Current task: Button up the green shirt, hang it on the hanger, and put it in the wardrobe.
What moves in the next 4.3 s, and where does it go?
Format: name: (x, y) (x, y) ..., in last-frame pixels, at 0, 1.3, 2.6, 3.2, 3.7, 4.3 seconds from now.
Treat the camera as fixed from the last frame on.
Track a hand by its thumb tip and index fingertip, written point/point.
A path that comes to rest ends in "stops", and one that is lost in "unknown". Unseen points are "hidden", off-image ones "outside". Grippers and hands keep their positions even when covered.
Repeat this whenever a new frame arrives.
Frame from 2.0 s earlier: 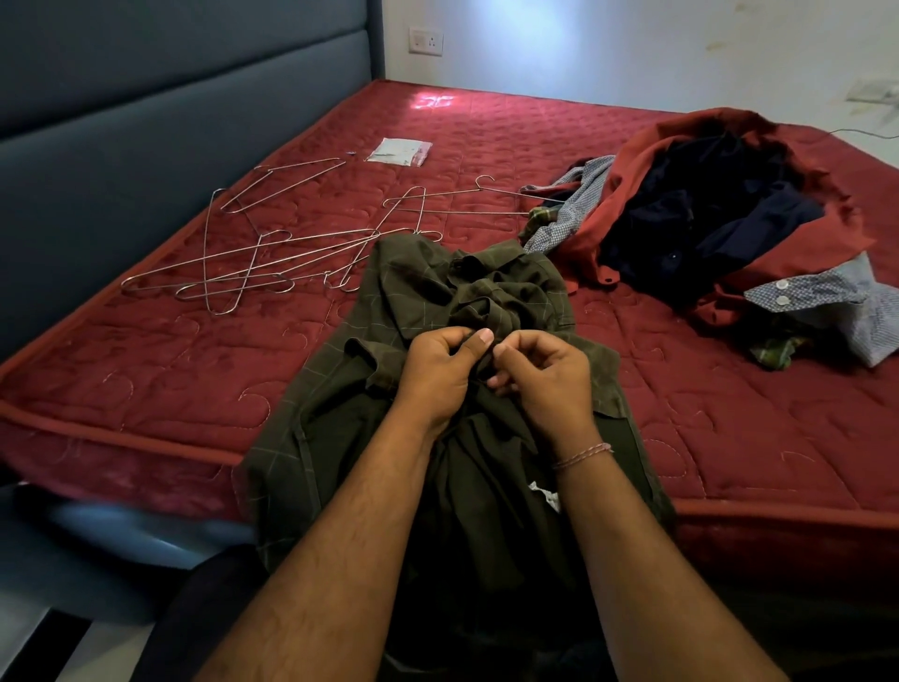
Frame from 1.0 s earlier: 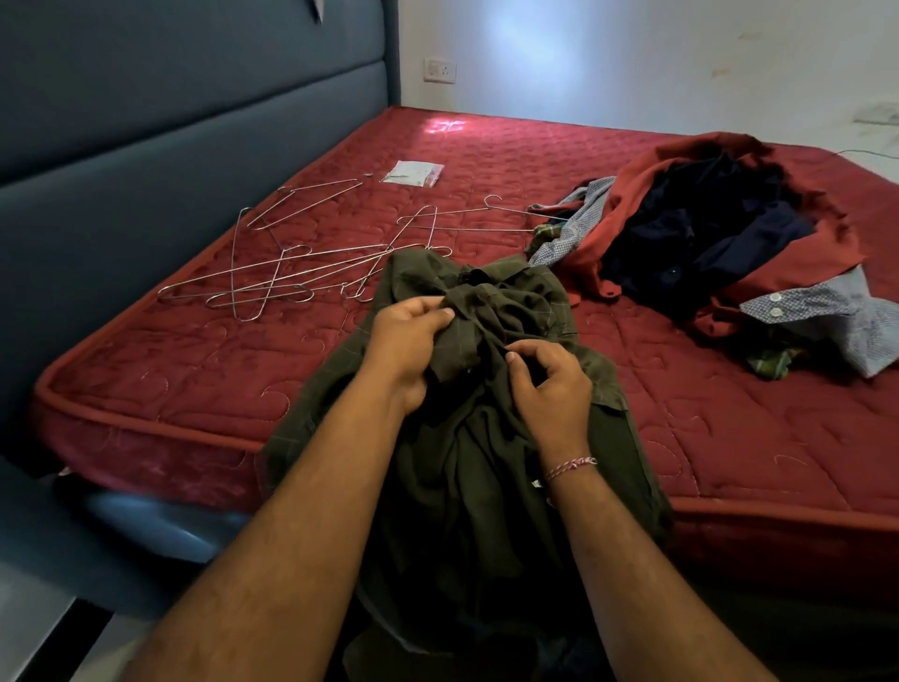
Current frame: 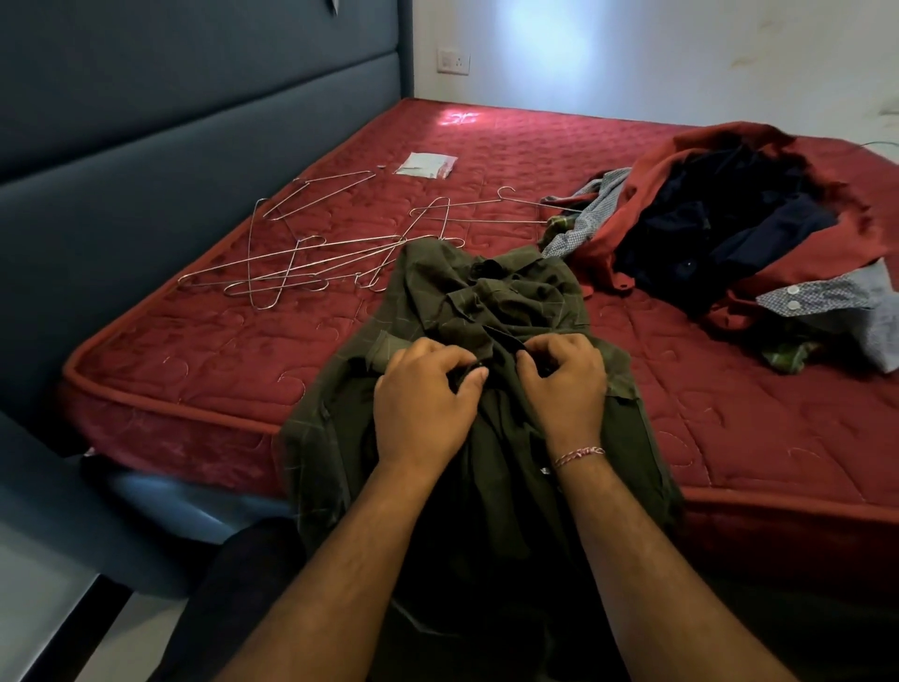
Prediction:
left hand: (486, 365)/(478, 358) (507, 337)/(499, 343) (491, 356)/(488, 359) (488, 359)/(491, 358) (491, 353)/(492, 356) (487, 364)/(488, 381)
right hand: (521, 354)/(524, 353) (511, 341)/(515, 339) (505, 363)/(503, 355) (501, 363)/(501, 356) (493, 367)/(503, 365) (496, 376)/(500, 375)

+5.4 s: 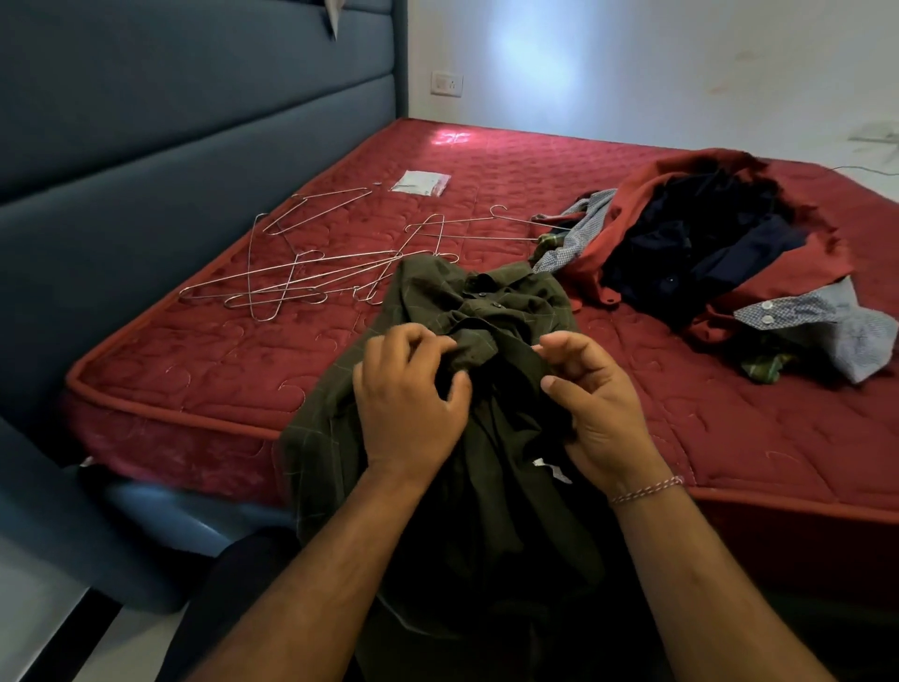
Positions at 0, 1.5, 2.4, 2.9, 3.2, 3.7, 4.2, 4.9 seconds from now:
green checked shirt: (485, 457) (460, 452) (450, 434) (440, 423) (439, 429) (445, 429) (521, 454) (515, 458)
wire hanger: (344, 278) (344, 278) (348, 276) (318, 205) (283, 122) (419, 260) (507, 256) (531, 340)
wire hanger: (407, 249) (407, 249) (407, 249) (429, 173) (428, 250) (448, 259) (437, 246) (437, 246)
left hand: (461, 372)/(448, 343) (449, 340)/(440, 345) (372, 293)/(372, 280) (372, 176)/(387, 183) (352, 168)/(354, 177) (445, 242)/(441, 243) (663, 245)/(616, 284) (504, 319)/(460, 262)
right hand: (539, 384)/(537, 349) (493, 315)/(483, 298) (497, 344)/(523, 309) (494, 345)/(520, 308) (492, 346)/(516, 311) (534, 332)/(557, 290) (615, 283)/(617, 296) (608, 334)/(609, 348)

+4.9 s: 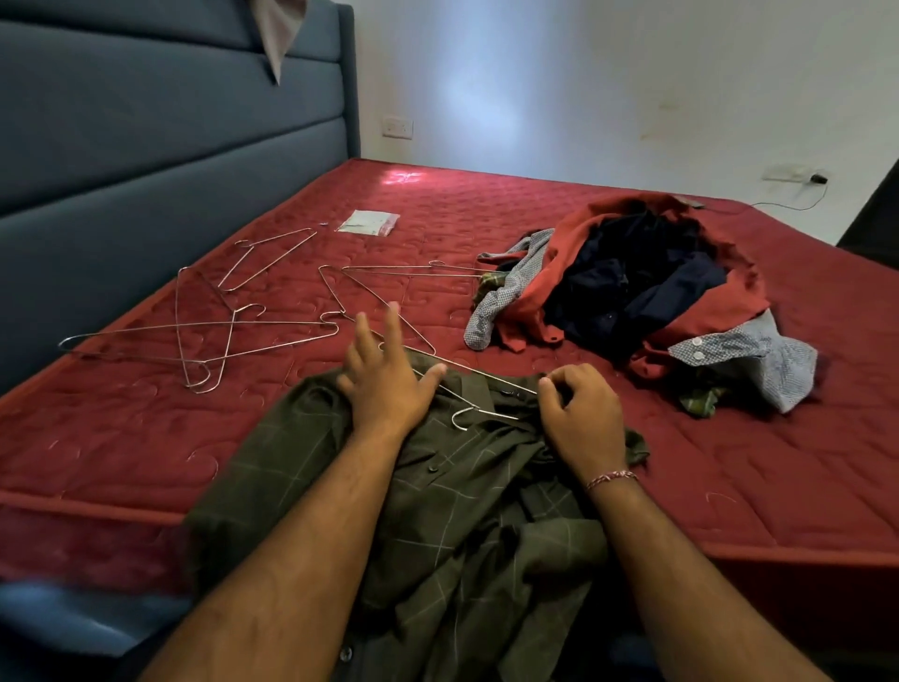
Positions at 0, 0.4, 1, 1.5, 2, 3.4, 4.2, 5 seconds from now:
green checked shirt: (457, 520) (441, 514) (440, 523) (448, 521) (477, 506) (429, 519) stops
wire hanger: (471, 389) (471, 389) (497, 373) (499, 356) (496, 273) (456, 305) (451, 379) (448, 378)
left hand: (442, 368)/(395, 310) (418, 385)/(415, 326) (452, 345)/(425, 346) (491, 331)/(451, 325) (506, 364)/(472, 349) (430, 308)/(449, 296) (436, 386)/(426, 364) (428, 371)/(433, 369)
right hand: (546, 381)/(547, 396) (557, 402)/(544, 395) (572, 394)/(572, 366) (546, 317)/(547, 365) (583, 267)/(565, 283) (450, 332)/(451, 335) (481, 394)/(500, 381) (496, 385)/(502, 388)

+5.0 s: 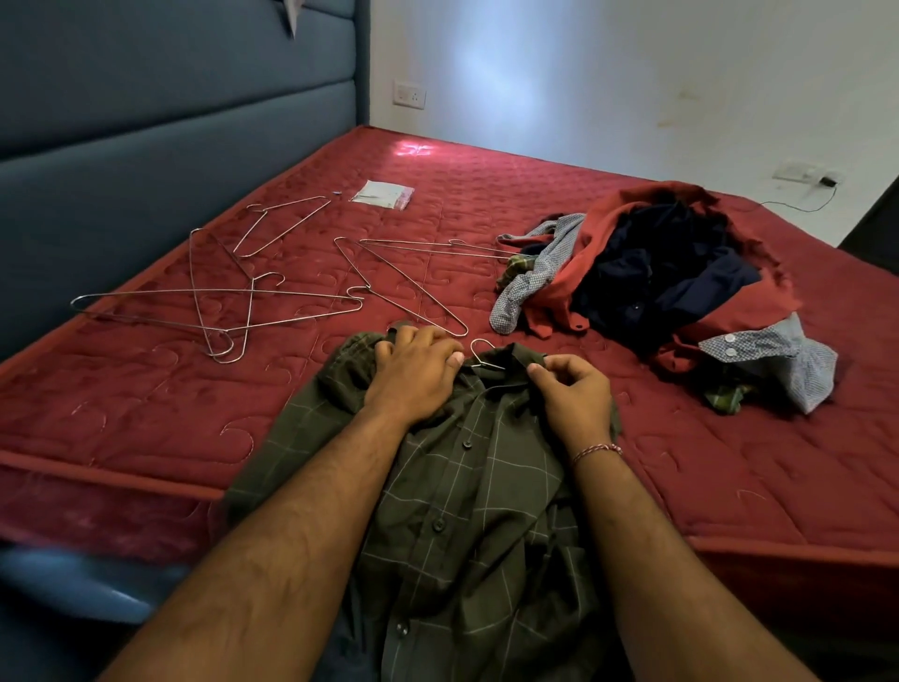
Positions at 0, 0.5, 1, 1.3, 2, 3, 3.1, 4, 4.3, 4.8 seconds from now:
wire hanger: (486, 361) (479, 344) (481, 345) (481, 345) (480, 347) (481, 350) (481, 349) (479, 353) (476, 362) (490, 375)
left hand: (462, 352)/(464, 351) (458, 361)/(451, 355) (455, 363)/(450, 371) (458, 364)/(456, 368) (449, 376)/(459, 382) (469, 385)/(462, 377) (463, 377)/(461, 371) (473, 393)/(464, 389) (438, 358)/(438, 359) (489, 364)/(470, 361)
right hand: (530, 370)/(536, 374) (477, 377)/(476, 371) (475, 372)/(475, 366) (466, 373)/(468, 367) (459, 382)/(463, 379) (492, 380)/(476, 371) (497, 384)/(479, 368) (480, 367)/(485, 354) (482, 372)/(499, 375) (511, 371)/(527, 377)

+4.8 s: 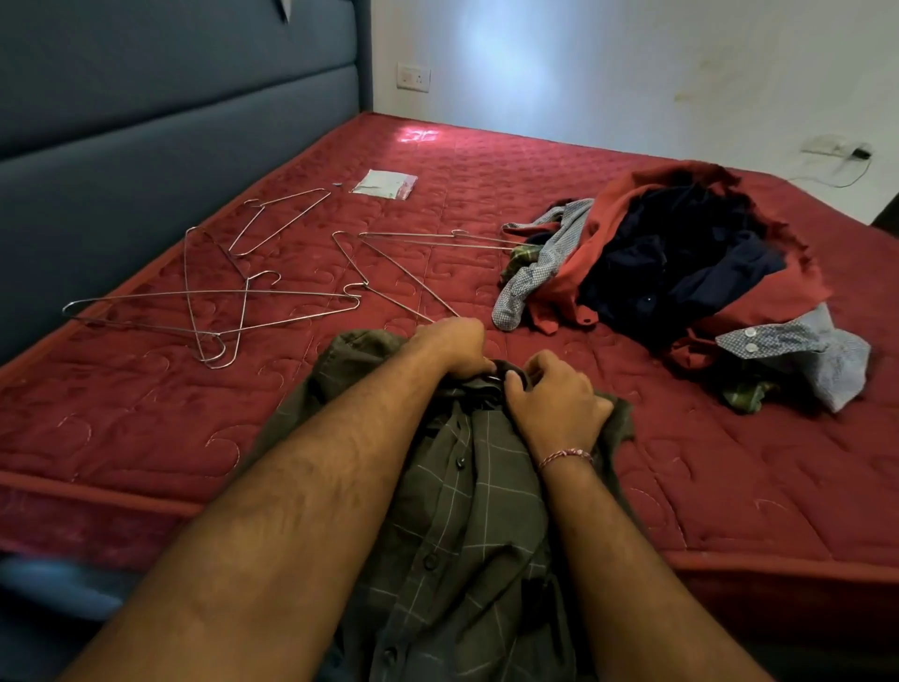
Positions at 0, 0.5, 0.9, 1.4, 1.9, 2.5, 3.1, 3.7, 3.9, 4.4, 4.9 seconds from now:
green checked shirt: (471, 513) (467, 449) outside hidden hidden hidden hidden hidden hidden hidden hidden
wire hanger: (492, 374) (503, 218) outside hidden hidden hidden hidden hidden hidden hidden hidden
left hand: (490, 363)/(471, 360) (502, 176)/(496, 183) outside unknown
right hand: (512, 371)/(530, 377) (580, 248)/(594, 267) outside unknown

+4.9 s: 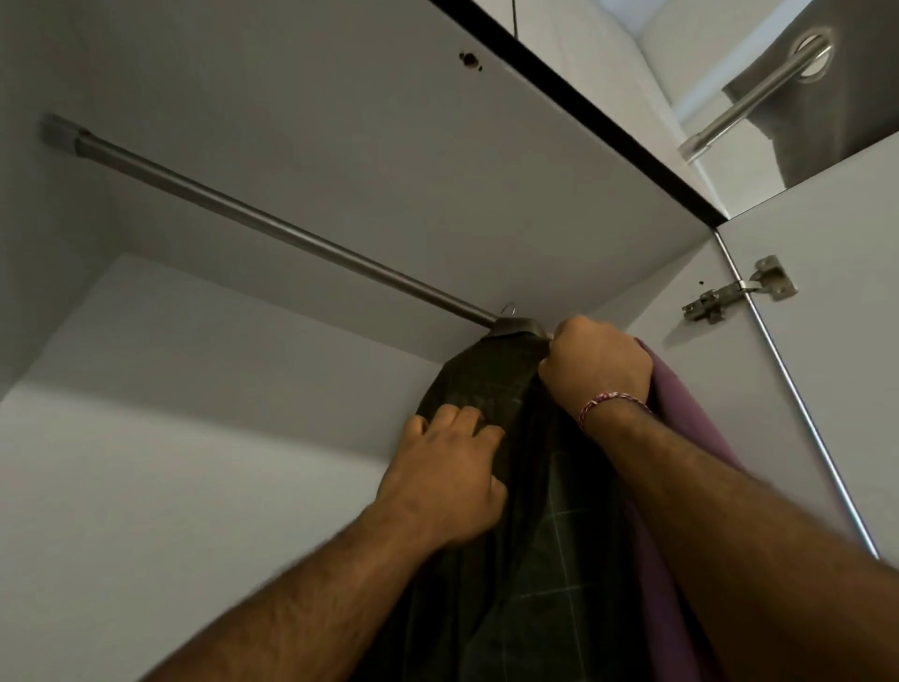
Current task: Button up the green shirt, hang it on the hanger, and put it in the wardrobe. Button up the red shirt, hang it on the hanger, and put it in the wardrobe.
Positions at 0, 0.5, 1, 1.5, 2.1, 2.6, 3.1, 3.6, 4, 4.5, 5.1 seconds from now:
green checked shirt: (520, 527) (502, 528) (530, 641) hidden hidden hidden hidden hidden hidden hidden hidden
wire hanger: (508, 312) (491, 330) hidden hidden hidden hidden hidden hidden hidden hidden hidden
left hand: (501, 469)/(503, 420) (474, 473)/(478, 437) (626, 491)/(630, 429) unknown
right hand: (550, 349)/(560, 355) (546, 354)/(548, 356) (653, 488)/(664, 430) unknown

